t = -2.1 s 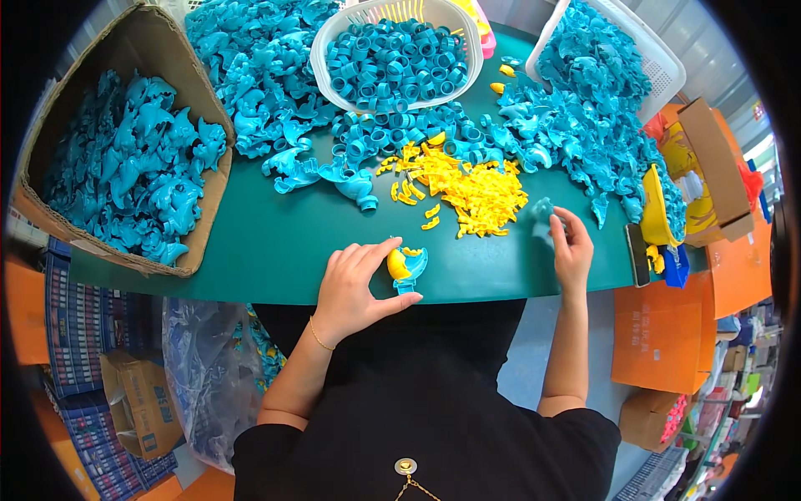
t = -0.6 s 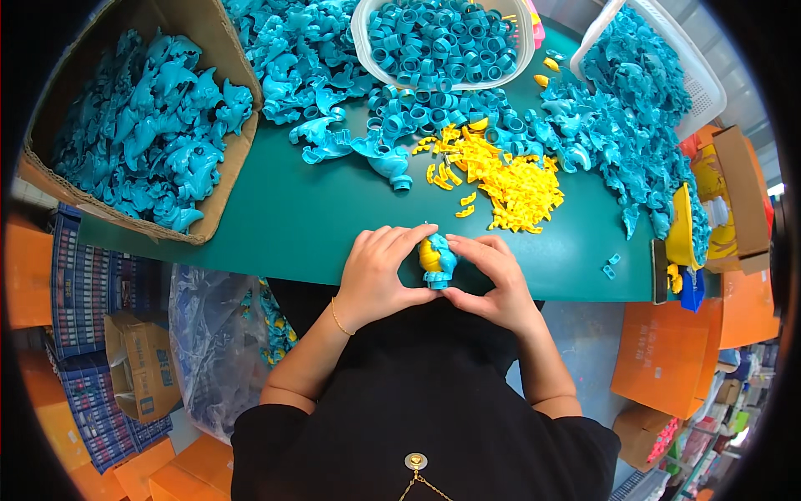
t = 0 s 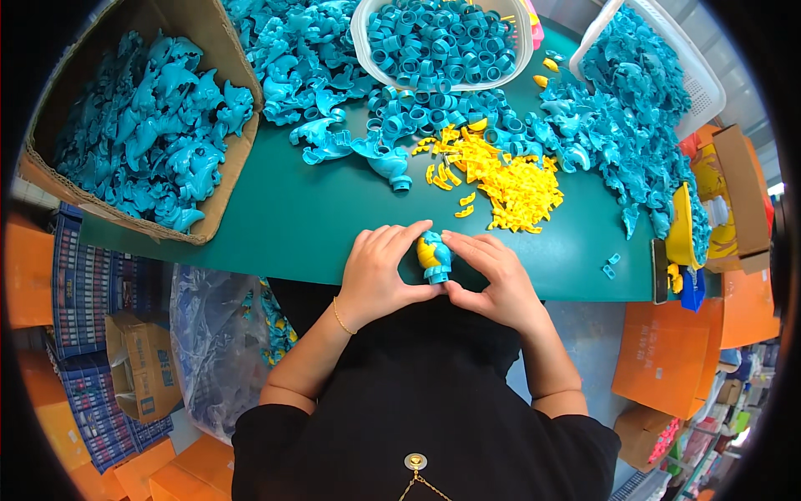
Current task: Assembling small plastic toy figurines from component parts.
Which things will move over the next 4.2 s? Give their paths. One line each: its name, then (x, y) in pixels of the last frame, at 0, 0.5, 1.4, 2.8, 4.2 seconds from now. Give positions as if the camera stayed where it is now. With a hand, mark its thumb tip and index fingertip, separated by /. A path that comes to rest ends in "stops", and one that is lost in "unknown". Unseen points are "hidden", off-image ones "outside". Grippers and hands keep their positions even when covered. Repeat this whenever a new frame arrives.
teal toy figurine with yellow belly: (433, 257) (430, 255) (430, 265) (391, 277) (407, 287)
left hand: (439, 289)/(429, 225) (436, 290)/(424, 225) (424, 280)/(423, 247) (413, 298)/(409, 261) (432, 310)/(421, 266)
right hand: (452, 289)/(445, 240) (430, 293)/(440, 234) (435, 278)/(431, 251) (506, 166)/(507, 147) (436, 305)/(438, 278)

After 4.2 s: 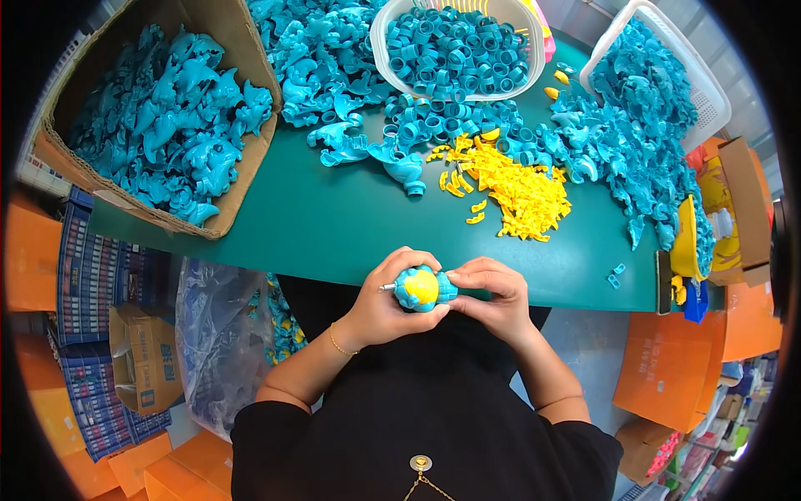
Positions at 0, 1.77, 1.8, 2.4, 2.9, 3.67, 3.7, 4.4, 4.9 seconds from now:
teal toy figurine with yellow belly: (419, 288) (245, 204) stops
teal toy body shell: (404, 169) (414, 212) (414, 221) (417, 250) (427, 271) (431, 268) (431, 268) (434, 267) (436, 257)
small yellow spine strip: hidden hidden hidden (464, 246) (437, 251) (440, 252) stops
left hand: (442, 313)/(433, 269) (427, 228)/(421, 200) (430, 236)/(422, 209) (422, 271)/(409, 221) (443, 281)/(426, 250) (444, 278)/(425, 250) (444, 278)/(426, 250) (446, 276)/(428, 248) (333, 224)/(308, 188)
right hand: (446, 308)/(448, 282) (475, 257)/(467, 243) (472, 260)/(467, 247) (471, 257)/(471, 248) (447, 263)/(445, 254) (454, 262)/(447, 252) (454, 261)/(448, 251) (462, 264)/(449, 250) (477, 272)/(450, 245)

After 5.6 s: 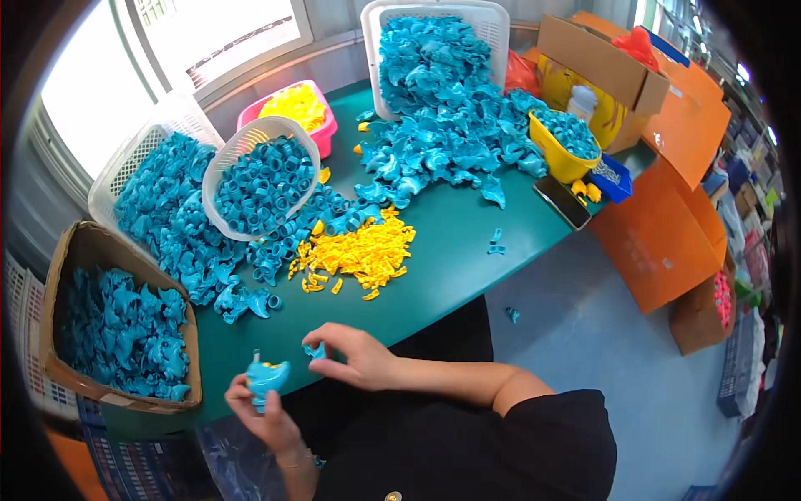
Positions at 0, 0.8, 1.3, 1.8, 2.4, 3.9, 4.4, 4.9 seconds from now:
teal toy figurine with yellow belly: (265, 378) (361, 381) (405, 381) (397, 393) (397, 405) (209, 390) stops
teal toy body shell: (314, 351) (314, 351) (314, 351) (314, 351) (314, 351) (314, 351) (331, 347) (334, 345)
small yellow spine strip: (319, 336) (319, 336) (319, 336) (319, 336) (319, 336) (319, 336) (330, 334) (337, 330)
left hand: (272, 390)/(247, 391) (367, 392)/(346, 355) (414, 397)/(396, 358) (403, 400)/(393, 369) (424, 410)/(393, 381) (268, 367)/(225, 352) (353, 366)/(320, 332) (364, 362)/(329, 324)
right hand: (312, 368)/(308, 347) (361, 381)/(380, 372) (405, 390)/(416, 359) (399, 401)/(424, 371) (395, 422)/(380, 397) (379, 288)/(376, 281) (325, 269)/(329, 263) (321, 262)/(318, 255)

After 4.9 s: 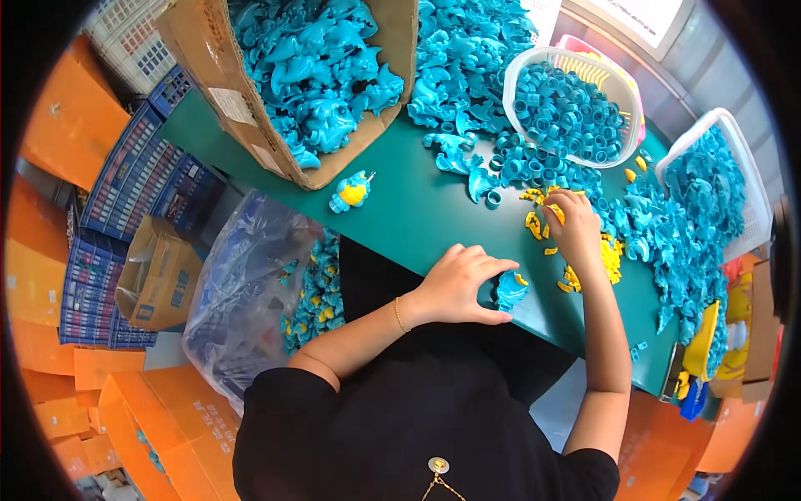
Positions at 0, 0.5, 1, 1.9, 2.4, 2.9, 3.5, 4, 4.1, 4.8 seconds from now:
small yellow spine strip: (521, 279) (520, 296) stops
left hand: (505, 321)/(516, 266) (490, 329)/(513, 277) (483, 332)/(508, 273) (486, 332)/(512, 270) (489, 331)/(512, 284) (490, 329)/(508, 282) (489, 329)/(507, 284) (487, 331)/(503, 286) (485, 329)/(499, 284) (489, 330)/(506, 286)
right hand: (547, 214)/(550, 206) (520, 288)/(518, 281) (518, 286)/(511, 281) (511, 285)/(511, 280) (608, 236)/(607, 228) (618, 222)/(617, 217) (580, 149)/(581, 137) (574, 147)/(575, 135) (565, 147)/(565, 138) (587, 228)/(596, 217)

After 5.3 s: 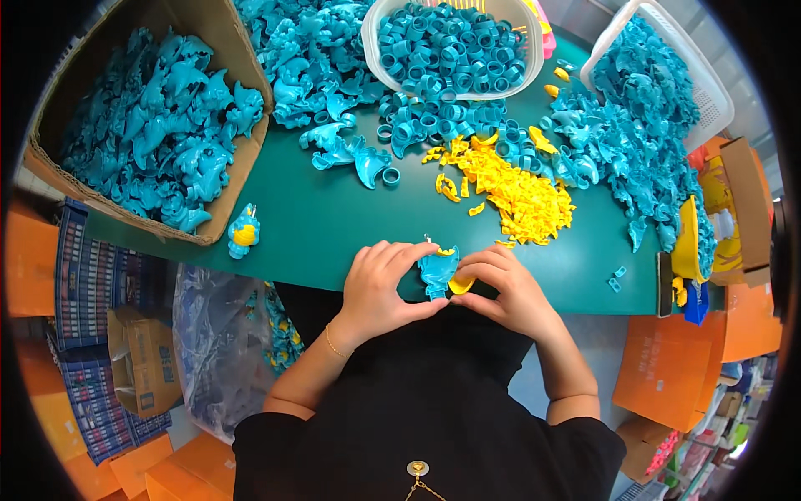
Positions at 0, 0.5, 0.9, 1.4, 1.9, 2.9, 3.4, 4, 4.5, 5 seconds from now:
teal toy body shell: (438, 271) (434, 277) (438, 275) (440, 269) (439, 273) (437, 274) (420, 296) (429, 297) (431, 294) (435, 285)
small yellow spine strip: (446, 252) (444, 251) (443, 251) (444, 251) (445, 254) (444, 256) (431, 279) (440, 280) (440, 277) (442, 269)
small metal pin: (428, 238) (426, 239) (425, 239) (424, 238) (427, 239) (425, 241) (414, 257) (424, 260) (425, 258) (427, 251)
yellow belly piece: (461, 284) (445, 264) (433, 270) (429, 269) (428, 273) (425, 274) (402, 294) (411, 293) (415, 291) (420, 284)
teal toy shell half: hidden hidden hidden hidden hidden (489, 274) (455, 222) (419, 210) stops
teal toy shell half: hidden hidden hidden hidden hidden hidden hidden (569, 167) (522, 261) (501, 280)
left hand: (439, 300)/(432, 248) (441, 300)/(435, 245) (440, 300)/(432, 245) (436, 299)/(434, 245) (435, 302)/(435, 245) (433, 304)/(433, 246) (415, 328)/(418, 266) (419, 330)/(427, 267) (422, 326)/(429, 265) (429, 316)/(432, 256)
right hand: (462, 302)/(463, 285) (454, 284)/(456, 279) (443, 284)/(445, 281) (433, 285)/(442, 286) (570, 188)/(570, 175) (509, 277)/(511, 265) (452, 260)/(460, 229) (569, 183)/(577, 165) (538, 272)/(539, 251) (505, 308)/(506, 268)

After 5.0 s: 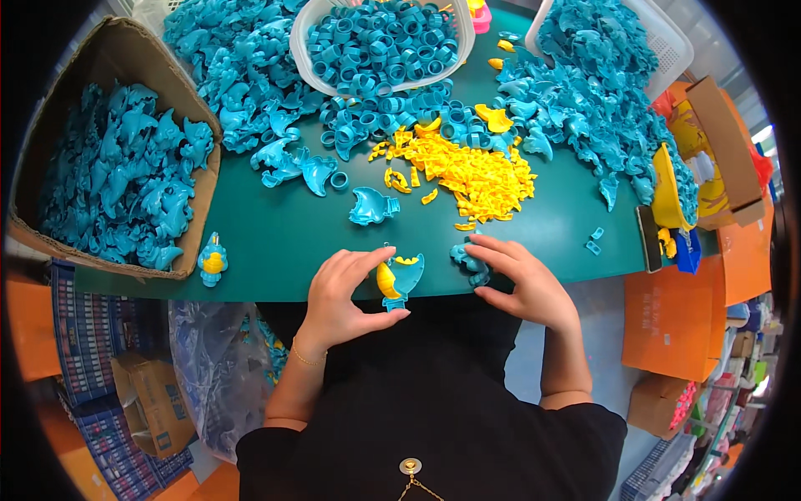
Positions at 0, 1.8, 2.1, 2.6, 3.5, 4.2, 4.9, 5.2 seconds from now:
teal toy body shell: (400, 278) (407, 289) (398, 281) (404, 278) (329, 276) (325, 274) (234, 302) (252, 355)
small yellow spine strip: (405, 261) hidden (392, 277) (387, 281) hidden hidden hidden hidden
small metal pin: (387, 245) (372, 280) (416, 277) (407, 272) (298, 285) (295, 281) (222, 306) hidden
yellow belly piece: (386, 279) (407, 290) (414, 282) (423, 271) (325, 276) (322, 271) (238, 295) (251, 351)
teal toy shell half: (469, 262) (409, 271) hidden hidden hidden hidden hidden hidden
teal plastic ring: (338, 180) (338, 180) (338, 180) (338, 180) (351, 177) (347, 267) hidden hidden
left hand: (401, 310)/(392, 250) (400, 317)/(391, 254) (410, 303)/(394, 256) (394, 296)/(390, 274) (349, 291)/(334, 245) (350, 281)/(338, 244) (251, 311)/(227, 287) (268, 356)/(260, 348)
right hand: (479, 289)/(471, 249) (410, 316)/(413, 254) (412, 305)/(404, 257) (409, 287)/(414, 249) (358, 183)/(357, 174) (370, 282)/(354, 258) (402, 264)/(399, 259) (398, 254)/(389, 244)

